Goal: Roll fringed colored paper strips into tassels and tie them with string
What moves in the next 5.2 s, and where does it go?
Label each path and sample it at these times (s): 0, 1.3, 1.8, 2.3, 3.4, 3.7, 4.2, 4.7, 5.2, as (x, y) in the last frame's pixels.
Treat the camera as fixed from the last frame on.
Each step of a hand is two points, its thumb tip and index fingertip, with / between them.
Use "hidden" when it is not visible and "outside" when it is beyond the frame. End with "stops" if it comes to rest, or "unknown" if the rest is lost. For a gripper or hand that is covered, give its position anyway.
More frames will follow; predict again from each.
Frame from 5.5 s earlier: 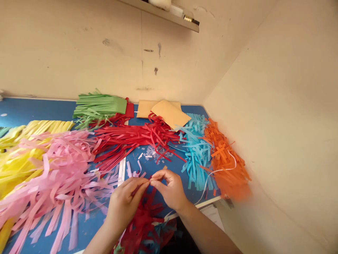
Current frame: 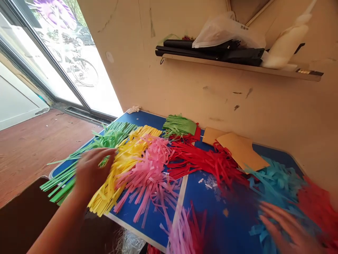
yellow fringed paper strip: hidden (122, 152) (133, 143) (153, 126) (216, 198) (219, 199) (211, 209) (212, 206) (211, 205)
left hand: (120, 158)/(118, 151) (122, 141)/(110, 140) unknown
right hand: (265, 218)/(259, 208) (164, 199)/(164, 196) (173, 211)/(172, 206) (193, 235)/(177, 202) (283, 217)/(273, 205) (243, 226)/(251, 210) (230, 232)/(224, 228) (219, 216)/(218, 218) (218, 206)/(223, 214)

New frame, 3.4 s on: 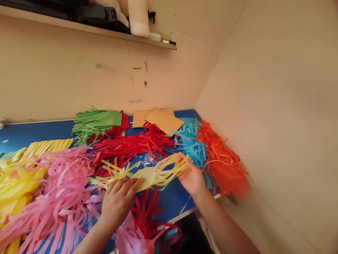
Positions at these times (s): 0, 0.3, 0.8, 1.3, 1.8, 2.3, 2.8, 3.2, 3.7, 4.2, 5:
yellow fringed paper strip: (145, 176) (147, 176) (150, 186) (150, 183) (151, 182) (152, 182) (151, 179) (150, 178) (152, 177) (152, 177) (149, 173)
left hand: (130, 187)/(141, 179) (139, 186)/(145, 181) (135, 200)/(144, 196) (145, 193)/(146, 189) (143, 179)/(139, 187) (143, 179)/(139, 187) (145, 189)/(147, 189) (141, 185)/(144, 183) (144, 177)/(140, 184) (142, 176)/(144, 177) (144, 178)/(146, 178)
right hand: (186, 157)/(183, 152) (165, 181)/(166, 167) (167, 190)/(163, 191) (157, 186)/(157, 188) (158, 178)/(162, 180) (158, 177)/(163, 180) (159, 185)/(156, 184) (161, 180)/(161, 180) (161, 173)/(163, 175) (160, 173)/(160, 174) (155, 175)/(156, 176)

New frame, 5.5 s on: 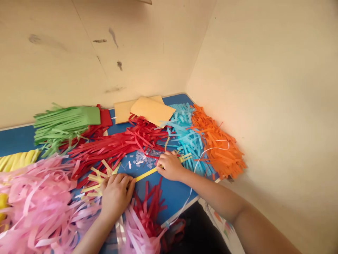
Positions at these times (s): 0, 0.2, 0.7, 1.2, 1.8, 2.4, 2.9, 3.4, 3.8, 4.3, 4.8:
yellow fringed paper strip: (145, 174) (145, 175) (147, 174) (146, 176) (150, 175) (152, 216) (146, 231) (109, 229) (133, 209) (137, 213) (141, 217)
left hand: (134, 179)/(132, 182) (133, 179)/(134, 180) (141, 178)/(143, 177) (134, 185)/(135, 183) (139, 183)/(148, 178) (128, 228)/(144, 215) (143, 217)/(147, 209) (93, 221)/(97, 211) (138, 193)/(139, 192) (144, 199)/(147, 198) (148, 205)/(153, 201)
right hand: (156, 166)/(160, 168) (156, 166)/(158, 167) (151, 171)/(152, 170) (157, 170)/(159, 170) (155, 170)/(156, 174) (140, 216)/(144, 215) (136, 215)/(140, 206) (149, 167)/(150, 168) (144, 187)/(144, 186) (148, 199)/(150, 195) (154, 200)/(153, 197)

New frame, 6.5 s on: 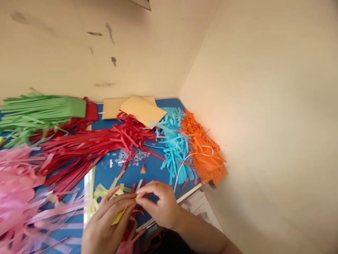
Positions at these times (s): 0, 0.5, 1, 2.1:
yellow fringed paper strip: (117, 208) (125, 214) (131, 219) (119, 237)
white string: (189, 156) (187, 154) (179, 170) (149, 173)
right hand: (136, 198)/(136, 195) (206, 145)/(204, 144) (179, 164)/(176, 168) (131, 213)/(127, 197)

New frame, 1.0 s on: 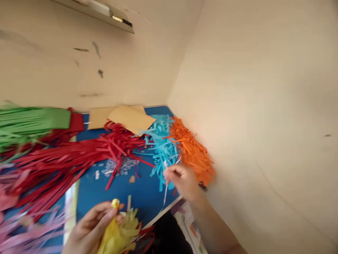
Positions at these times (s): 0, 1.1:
yellow fringed paper strip: (117, 233) (102, 253)
white string: (168, 176) (137, 182)
left hand: (110, 212)/(111, 209) (113, 221)/(103, 228)
right hand: (166, 170)/(164, 174) (117, 225)/(113, 209)

